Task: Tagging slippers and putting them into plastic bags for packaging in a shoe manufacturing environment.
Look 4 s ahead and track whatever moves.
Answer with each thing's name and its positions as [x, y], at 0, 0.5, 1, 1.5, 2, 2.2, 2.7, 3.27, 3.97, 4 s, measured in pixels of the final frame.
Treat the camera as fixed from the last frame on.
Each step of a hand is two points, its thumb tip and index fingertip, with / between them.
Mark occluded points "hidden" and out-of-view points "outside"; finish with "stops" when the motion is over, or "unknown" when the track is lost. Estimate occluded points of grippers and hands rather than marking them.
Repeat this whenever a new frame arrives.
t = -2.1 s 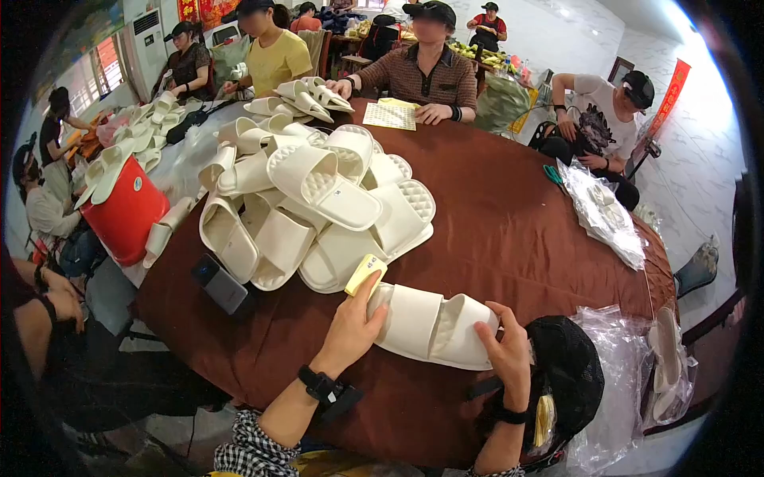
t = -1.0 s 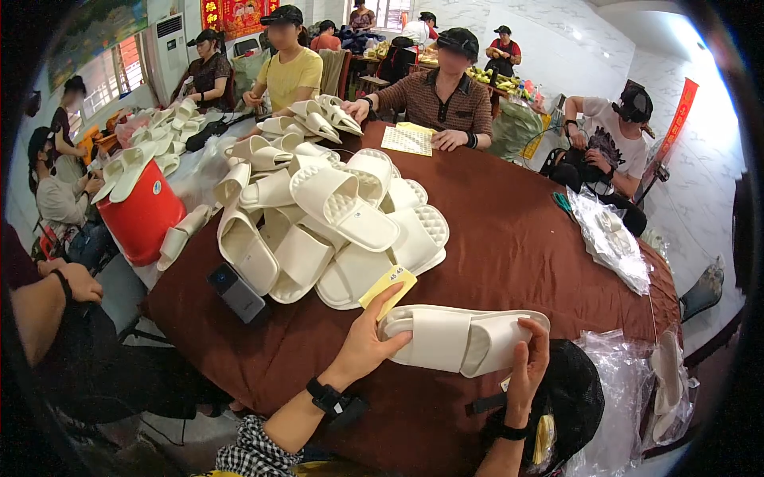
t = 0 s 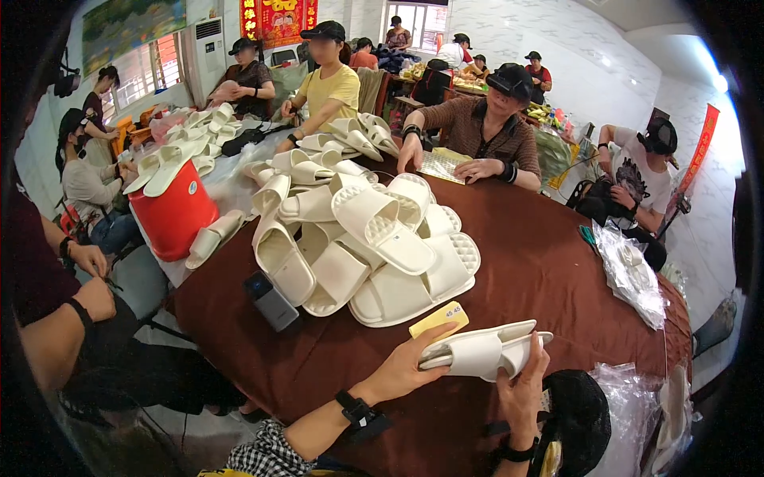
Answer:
yellow size sticker sheet: [439, 321] [424, 308] [393, 302] [390, 302] [390, 298] [386, 297] [381, 296] [377, 298] [372, 305] [372, 306]
nested pair of cream slippers: [483, 352] [479, 343] [454, 324] [455, 319] [457, 319] [462, 318] [470, 325] stops
left hand: [450, 372]/[456, 324] [445, 359]/[440, 311] [419, 336]/[406, 297] [415, 334]/[400, 296] [410, 337]/[403, 295] [402, 331]/[397, 292] [392, 324]/[389, 286] [380, 321]/[381, 285] [387, 337]/[383, 300] [383, 338]/[380, 301]
right hand: [502, 374]/[536, 333] [496, 369]/[538, 332] [471, 376]/[498, 335] [460, 379]/[483, 338] [457, 377]/[475, 341] [449, 381]/[477, 343] outside/[593, 466] unknown

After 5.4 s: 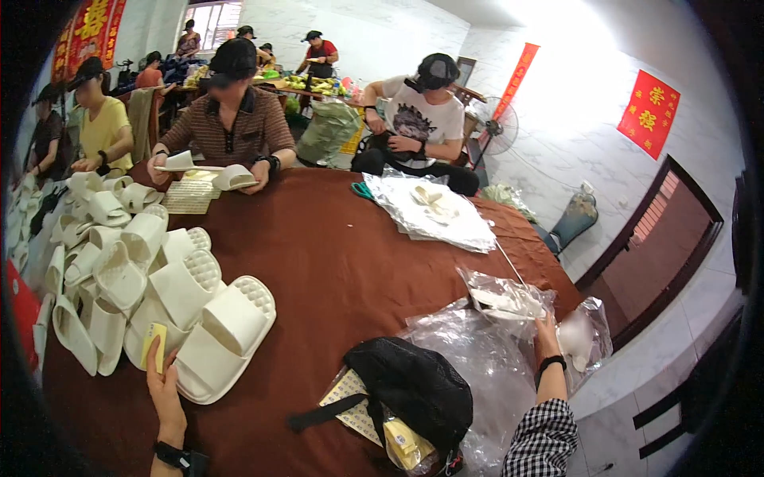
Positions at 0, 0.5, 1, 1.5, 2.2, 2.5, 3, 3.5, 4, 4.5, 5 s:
cream slide slipper: [504, 301] [486, 305] [486, 300] [502, 277] [493, 316] stops
cream slide slipper: [513, 298] [493, 301] [496, 297] [534, 273] [499, 301] stops
clear plastic bag: [507, 298] [489, 301] [490, 299] [536, 255] [543, 299] [526, 366] [526, 366] [526, 366] [526, 366] [526, 366] hidden
black mesh backpack: [412, 391] [412, 391] [412, 391] [412, 391] [412, 391] [412, 391] [412, 391] [412, 391] [403, 392] [408, 392] [377, 405]
right hand: [537, 318]/[547, 310] [530, 311]/[528, 325] [527, 329]/[521, 327] [584, 208]/[580, 207] [598, 338]/[598, 336] [505, 448]/[505, 440] [478, 408]/[471, 387] [462, 418]/[454, 403] [459, 405]/[459, 410] [470, 400]/[462, 400] [572, 278]/[568, 275]

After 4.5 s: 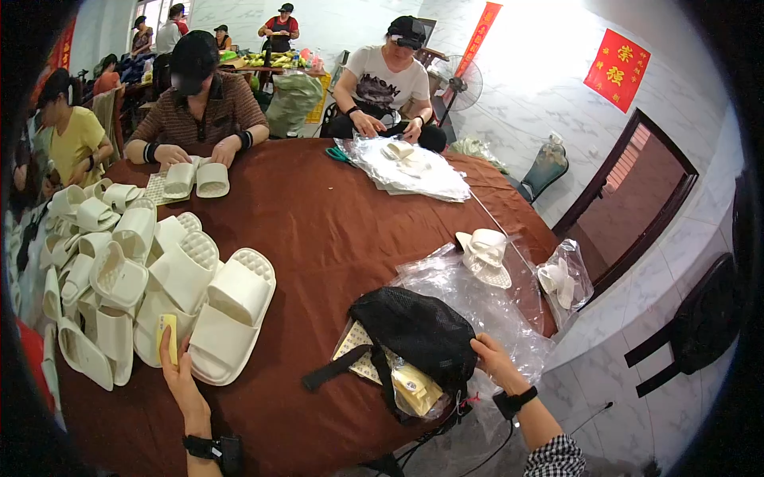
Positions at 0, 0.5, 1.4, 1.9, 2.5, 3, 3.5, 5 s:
yellow size sticker sheet: [167, 337] [165, 340] [186, 326] [206, 316] [181, 324] [198, 334] hidden [196, 332]
nested pair of cream slippers: [230, 316] [230, 316] [230, 316] [230, 316] [230, 316] [230, 316] [230, 316] [252, 270]
cream slide slipper: [485, 260] [485, 260] hidden hidden [319, 377] [211, 417] [219, 358] [242, 366]
cream slide slipper: [488, 246] [488, 246] hidden hidden [355, 326] [214, 365] [298, 372] [303, 373]
black mesh backpack: [414, 336] [395, 345] stops
left hand: [187, 356]/[168, 325] [185, 358]/[165, 328] [212, 344]/[191, 317] [248, 345]/[210, 306] [215, 346]/[187, 316] [186, 343]/[207, 321] [201, 348]/[203, 324] [239, 362]/[208, 315]
right hand: [472, 341]/[464, 343] [554, 220]/[550, 218] [473, 210]/[469, 200] unknown

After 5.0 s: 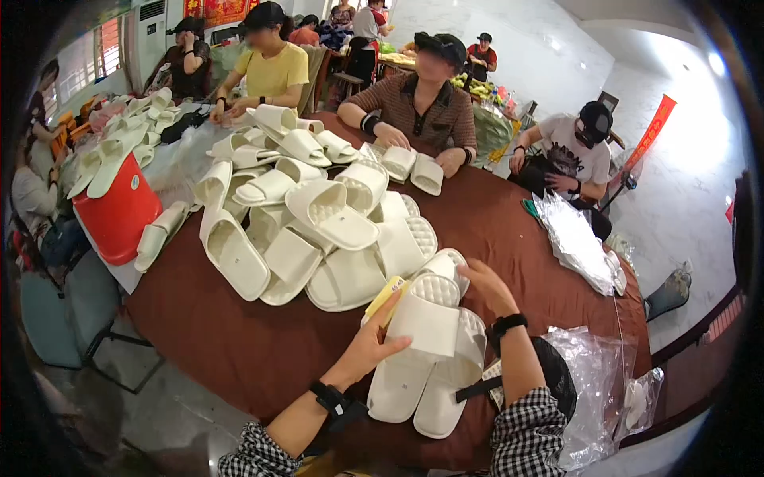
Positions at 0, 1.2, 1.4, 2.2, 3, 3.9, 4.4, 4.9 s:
yellow size sticker sheet: [383, 299] [361, 292] [367, 293] [374, 299] [376, 304] [380, 306] [383, 303] hidden
nested pair of cream slippers: [442, 273] [350, 154] [344, 155] stops
cream slide slipper: [413, 346] [399, 328] [404, 335] [426, 346] stops
left hand: [413, 341]/[400, 291] [392, 329]/[378, 289] [394, 330]/[382, 293] [392, 335]/[385, 297] [383, 334]/[387, 303] [387, 333]/[393, 306] [388, 328]/[395, 302] unknown
right hand: [462, 265]/[463, 264] [398, 186]/[401, 178] [419, 238]/[413, 223] [438, 349]/[442, 328] [497, 342]/[551, 306] [453, 419]/[465, 402] [458, 427]/[472, 410] [469, 415]/[476, 400]

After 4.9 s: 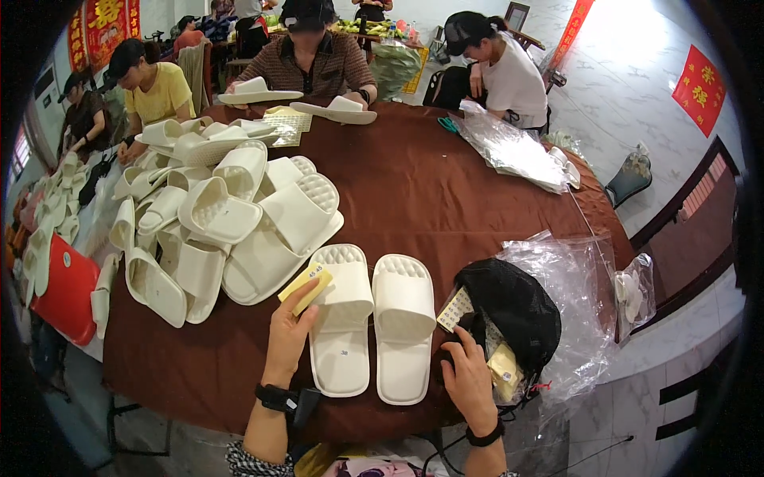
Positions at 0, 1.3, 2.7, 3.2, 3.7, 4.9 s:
yellow size sticker sheet: hidden [303, 286] [361, 321] [353, 320] [349, 327] [357, 325]
right hand: [446, 364]/[448, 347] [465, 309]/[462, 283] [376, 327]/[372, 304] [372, 327]/[368, 308] [366, 331]/[366, 317] [373, 330]/[376, 318]

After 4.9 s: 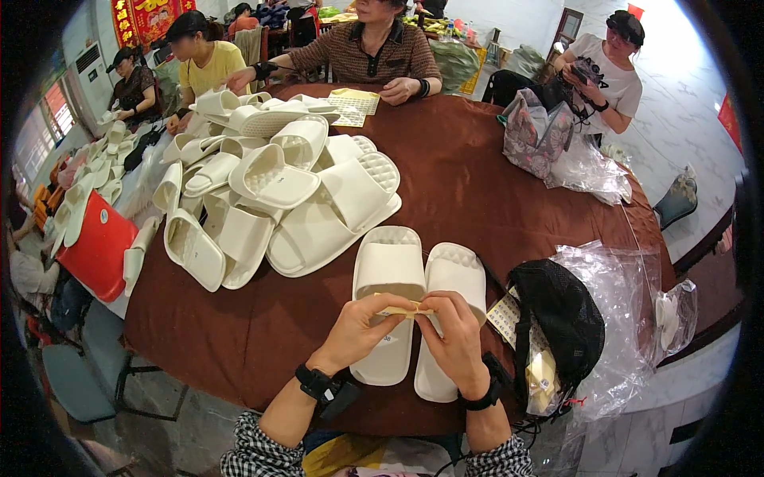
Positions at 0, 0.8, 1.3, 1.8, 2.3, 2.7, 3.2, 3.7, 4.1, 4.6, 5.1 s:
yellow size sticker sheet: [403, 311] [403, 310] [403, 310] [401, 303] [400, 299] [401, 299] [400, 299] [397, 298] [397, 298] [392, 296] [382, 288]
left hand: [403, 319]/[414, 304] [402, 317]/[413, 301] [404, 318]/[411, 299] [401, 312]/[406, 294] [400, 309]/[407, 291] [400, 309]/[407, 291] [400, 309]/[406, 290] [398, 305]/[403, 288] [399, 307]/[403, 288] [391, 306]/[396, 289] [382, 296]/[384, 275]
right hand: [420, 319]/[425, 306] [421, 316]/[426, 306] [424, 315]/[427, 307] [450, 314]/[454, 307] [459, 342]/[463, 337] [454, 339]/[459, 335] [455, 338]/[460, 332] [458, 335]/[464, 329] [460, 364]/[454, 341] [456, 381]/[451, 348] [435, 376]/[449, 340]

